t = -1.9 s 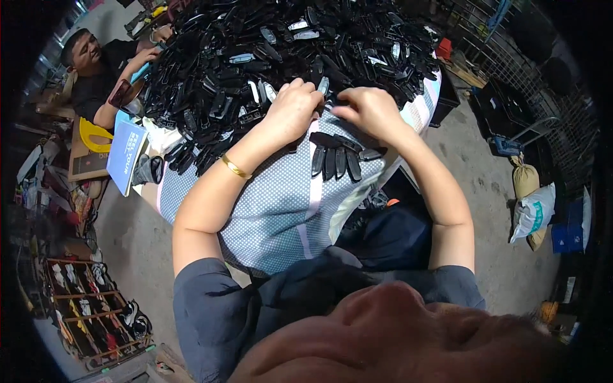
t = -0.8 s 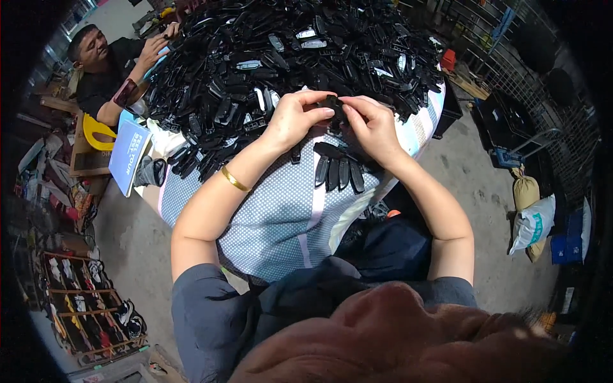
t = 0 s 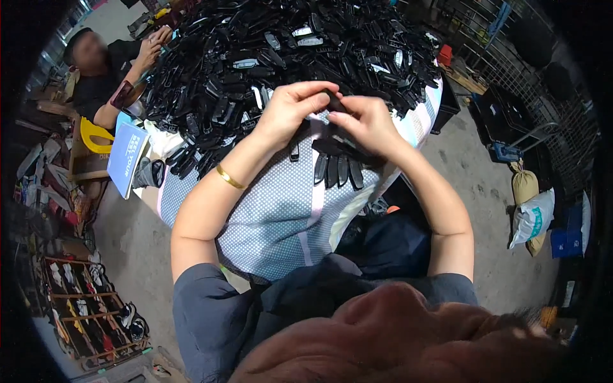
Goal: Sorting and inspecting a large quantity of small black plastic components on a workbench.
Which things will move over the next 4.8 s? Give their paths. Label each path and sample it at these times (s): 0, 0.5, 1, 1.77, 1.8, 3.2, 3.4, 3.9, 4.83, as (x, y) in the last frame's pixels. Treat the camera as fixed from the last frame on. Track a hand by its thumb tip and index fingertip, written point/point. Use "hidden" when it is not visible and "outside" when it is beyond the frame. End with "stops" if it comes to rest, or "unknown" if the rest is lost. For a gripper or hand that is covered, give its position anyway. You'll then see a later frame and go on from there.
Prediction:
black plastic clip: (334, 101) (339, 142) hidden hidden hidden hidden hidden hidden hidden
black plastic clip: hidden hidden (297, 76) (332, 87) (332, 89) (323, 100) (323, 92) (327, 156) (327, 148)
left hand: (325, 97)/(335, 88) (336, 144)/(333, 134) (301, 82)/(304, 70) (320, 92)/(325, 81) (324, 95)/(328, 83) (318, 88)/(328, 82) (324, 99)/(325, 84) (341, 142)/(338, 134) (327, 99)/(326, 82)
right hand: (330, 121)/(334, 113) (346, 132)/(339, 119) (306, 122)/(310, 106) (350, 90)/(344, 83) (350, 91)/(343, 84) (324, 118)/(328, 113) (338, 135)/(329, 124) (335, 77)/(327, 64) (341, 96)/(336, 86)

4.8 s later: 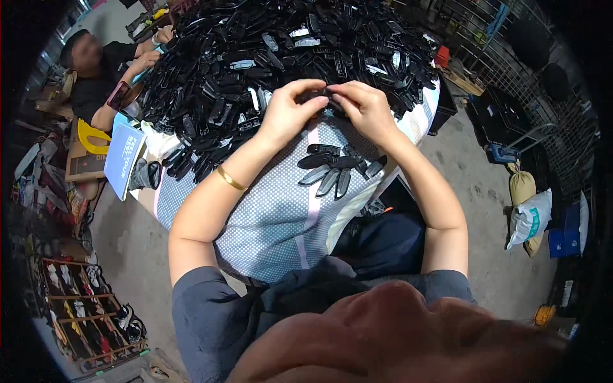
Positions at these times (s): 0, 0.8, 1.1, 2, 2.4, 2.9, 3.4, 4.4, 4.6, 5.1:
black plastic clip: (327, 96) (321, 96) (329, 99) (326, 148) (322, 151) (316, 156) (316, 156) (316, 156) (316, 156) hidden
black plastic clip: hidden hidden hidden hidden hidden (298, 106) (289, 95) (303, 98) (302, 105) (305, 143)
left hand: (322, 100)/(321, 83) (317, 92)/(322, 84) (317, 93)/(327, 84) (301, 131)/(299, 116) (306, 125)/(311, 104) (306, 114)/(309, 102) (304, 99)/(304, 85) (299, 93)/(309, 83) (302, 99)/(314, 91) (320, 147)/(321, 131)
right hand: (336, 97)/(331, 87) (325, 99)/(329, 89) (322, 113)/(324, 106) (338, 154)/(320, 141) (331, 152)/(326, 141) (330, 61)/(342, 53) (324, 53)/(322, 44) (306, 111)/(312, 99) (303, 122)/(312, 114) (362, 90)/(372, 80)

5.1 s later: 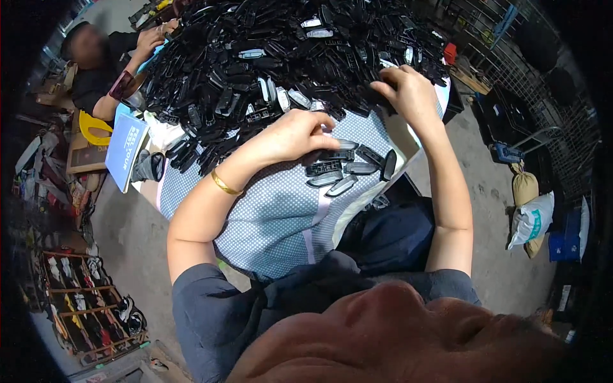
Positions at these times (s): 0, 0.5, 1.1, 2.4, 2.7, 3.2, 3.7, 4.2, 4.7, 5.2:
black plastic clip: (321, 137) (300, 170) stops
black plastic clip: hidden (324, 113) (327, 102) (334, 105) (316, 139) (309, 144) (303, 150) (296, 156) stops
black plastic clip: hidden hidden hidden hidden hidden hidden hidden (328, 102) (326, 102) (318, 95)
left hand: (331, 141)/(332, 124) (323, 119)/(319, 105) (329, 106)/(333, 96) (324, 98)/(332, 89) (330, 132)/(324, 125) (333, 126)/(343, 111) (325, 133)/(324, 122) (332, 110)/(328, 95) (321, 102)/(320, 88) (308, 86)/(317, 75)
right hand: (375, 85)/(384, 74) (385, 93)/(387, 84) (367, 84)/(363, 67) (330, 124)/(333, 116) (374, 104)/(374, 98) (350, 89)/(349, 82) (326, 105)/(329, 94) (341, 86)/(339, 79) (329, 97)/(332, 98) (320, 109)/(322, 102)

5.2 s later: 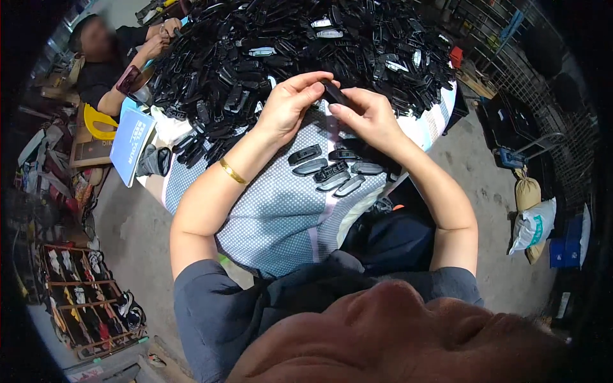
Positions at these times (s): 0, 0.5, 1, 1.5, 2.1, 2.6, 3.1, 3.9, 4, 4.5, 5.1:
black plastic clip: (333, 93) (350, 107) (328, 145) (328, 145) (328, 145) (328, 145) (328, 145) (328, 145) (328, 145) (328, 145) hidden
black plastic clip: hidden hidden hidden (336, 108) (335, 93) (338, 95) (339, 93) (343, 105) (338, 109) (334, 133) (334, 133)
left hand: (319, 85)/(328, 74) (335, 108)/(338, 92) (342, 120)/(344, 104) (337, 120)/(339, 110) (326, 100)/(327, 87) (328, 95)/(337, 82) (324, 89)/(335, 78) (341, 114)/(343, 92) (338, 119)/(340, 95) (336, 120)/(348, 108) (335, 94)/(334, 81)
right hand: (331, 109)/(332, 101) (359, 104)/(358, 96) (361, 89)/(356, 85) (329, 56)/(327, 48) (343, 104)/(342, 90) (333, 109)/(337, 95) (331, 105)/(334, 94) (343, 121)/(334, 100) (349, 110)/(340, 94) (348, 67)/(344, 57) (346, 96)/(345, 82)

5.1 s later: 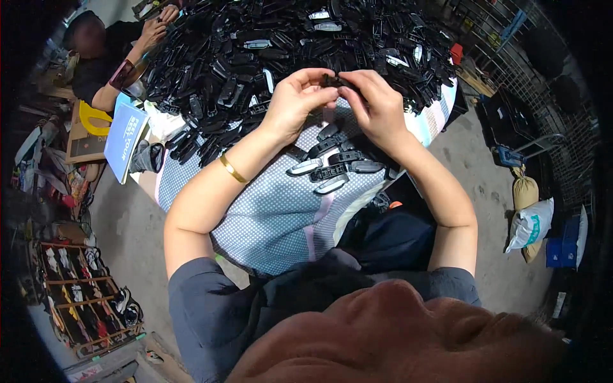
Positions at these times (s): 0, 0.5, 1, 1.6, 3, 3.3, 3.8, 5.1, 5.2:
black plastic clip: (331, 82) (337, 86) (334, 87) (338, 94) (344, 141) hidden hidden hidden hidden
black plastic clip: hidden hidden hidden hidden (325, 87) (327, 83) (332, 83) (344, 108) (344, 108)
left hand: (331, 89)/(330, 75) (329, 95)/(327, 77) (327, 94)/(328, 76) (324, 85)/(336, 74) (323, 87)/(330, 84) (329, 93)/(330, 79) (326, 91)/(326, 73) (338, 114)/(349, 85) (344, 116)/(356, 91)
right hand: (343, 91)/(342, 77) (345, 98)/(344, 77) (339, 99)/(343, 81) (335, 112)/(338, 96) (335, 63)/(335, 52) (338, 90)/(337, 77) (339, 98)/(338, 78) (339, 119)/(330, 98) (341, 124)/(339, 111)

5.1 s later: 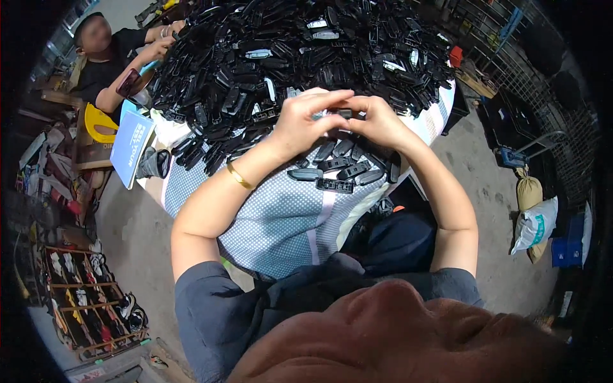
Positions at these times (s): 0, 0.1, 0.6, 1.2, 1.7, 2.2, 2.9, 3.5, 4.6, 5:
small batch of black plastic clips: (341, 167) (341, 167) (341, 167) (341, 167) (341, 167) (341, 167) (341, 167) (341, 167) (347, 184) (353, 208)
black plastic clip: (344, 113) (344, 113) (346, 137) (346, 137) (346, 137) (346, 137) hidden hidden hidden hidden
black plastic clip: hidden hidden hidden (327, 104) (331, 92) (340, 93) (325, 95) (332, 99) hidden hidden
left hand: (338, 119)/(347, 91) (344, 121)/(354, 96) (331, 119)/(332, 111) (335, 116)/(331, 98) (328, 96)/(328, 82) (330, 107)/(336, 92) (321, 90)/(323, 77) (322, 95)/(332, 83) (331, 198)/(324, 149) (318, 226)/(321, 171)
right hand: (339, 124)/(330, 104) (342, 129)/(340, 116) (353, 58)/(348, 48) (350, 4)/(350, 3) (340, 100)/(328, 78) (343, 99)/(337, 84) (329, 106)/(331, 83) (326, 116)/(329, 103) (345, 159)/(330, 151) (372, 160)/(376, 172)

